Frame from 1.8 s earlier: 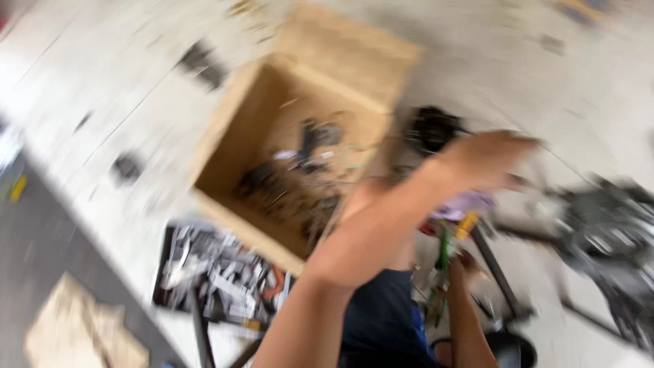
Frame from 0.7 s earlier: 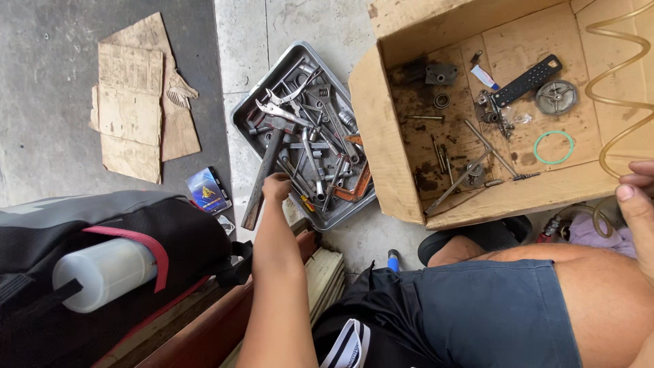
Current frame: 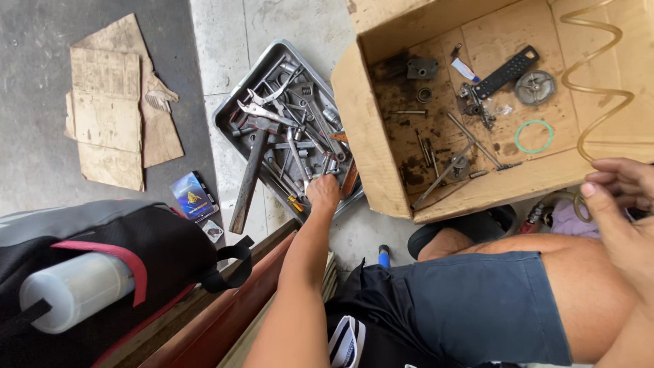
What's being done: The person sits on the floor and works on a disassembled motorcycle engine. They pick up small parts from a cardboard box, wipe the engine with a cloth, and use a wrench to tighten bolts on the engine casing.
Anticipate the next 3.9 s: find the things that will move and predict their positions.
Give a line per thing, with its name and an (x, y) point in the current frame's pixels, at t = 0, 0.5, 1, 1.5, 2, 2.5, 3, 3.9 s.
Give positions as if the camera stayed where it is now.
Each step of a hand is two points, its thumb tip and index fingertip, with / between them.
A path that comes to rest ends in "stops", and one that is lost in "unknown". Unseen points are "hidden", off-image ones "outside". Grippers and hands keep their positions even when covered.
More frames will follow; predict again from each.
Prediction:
left hand: (328, 183)/(333, 189) (337, 187)/(329, 183) (339, 191)/(329, 185) (340, 183)/(330, 188) (330, 188)/(331, 192) (409, 53)/(408, 49) outside outside
right hand: (590, 186)/(599, 164) (590, 197)/(589, 175) (581, 216)/(580, 183) (573, 222)/(569, 188) (569, 223)/(567, 187) outside outside outside

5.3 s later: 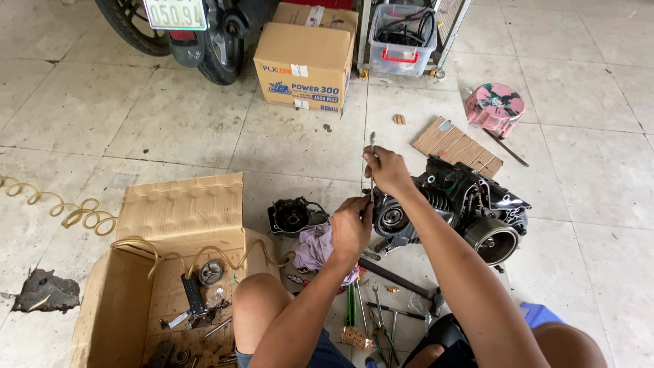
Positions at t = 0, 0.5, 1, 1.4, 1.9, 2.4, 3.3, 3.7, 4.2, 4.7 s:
silver combination wrench: (372, 169) (379, 186) (371, 180) (367, 176) (369, 171) (374, 174) (384, 179) (380, 173) (375, 167) hidden
left hand: (370, 202)/(368, 195) (390, 216)/(371, 197) (381, 215)/(376, 195) (388, 213)/(364, 190) (393, 214)/(371, 189) (393, 216)/(374, 187) (391, 210)/(374, 188) (383, 210)/(367, 186) (389, 209)/(366, 187) (384, 210)/(372, 190)
right hand: (367, 156)/(362, 157) (394, 144)/(375, 156) (381, 165)/(378, 170) (359, 146)/(361, 149) (365, 138)/(364, 142) (393, 196)/(382, 203) (401, 137)/(392, 157) (399, 217)/(385, 239) (380, 118)/(373, 134) (391, 130)/(387, 150)

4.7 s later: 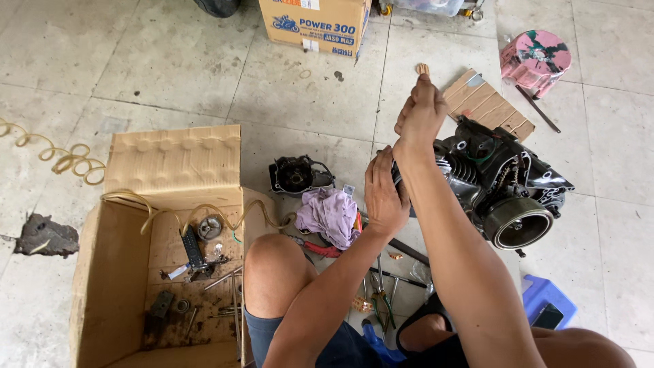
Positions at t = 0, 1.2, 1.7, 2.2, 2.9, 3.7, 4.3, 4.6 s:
silver combination wrench: hidden (401, 120) (386, 112) (407, 157) (426, 132) (426, 134) (395, 123) (386, 118)
left hand: (403, 175)/(392, 151) (405, 177)/(365, 145) (407, 178)/(377, 148) (374, 170)/(366, 141) (379, 155)/(383, 150) (384, 150)/(378, 160) (384, 156)/(381, 154) (416, 171)/(385, 151)
right hand: (425, 76)/(417, 102) (436, 58)/(426, 81) (385, 85)/(382, 94) (395, 157)/(393, 158) (448, 123)/(434, 121) (446, 127)/(431, 122) (404, 99)/(396, 101) (382, 96)/(390, 82)

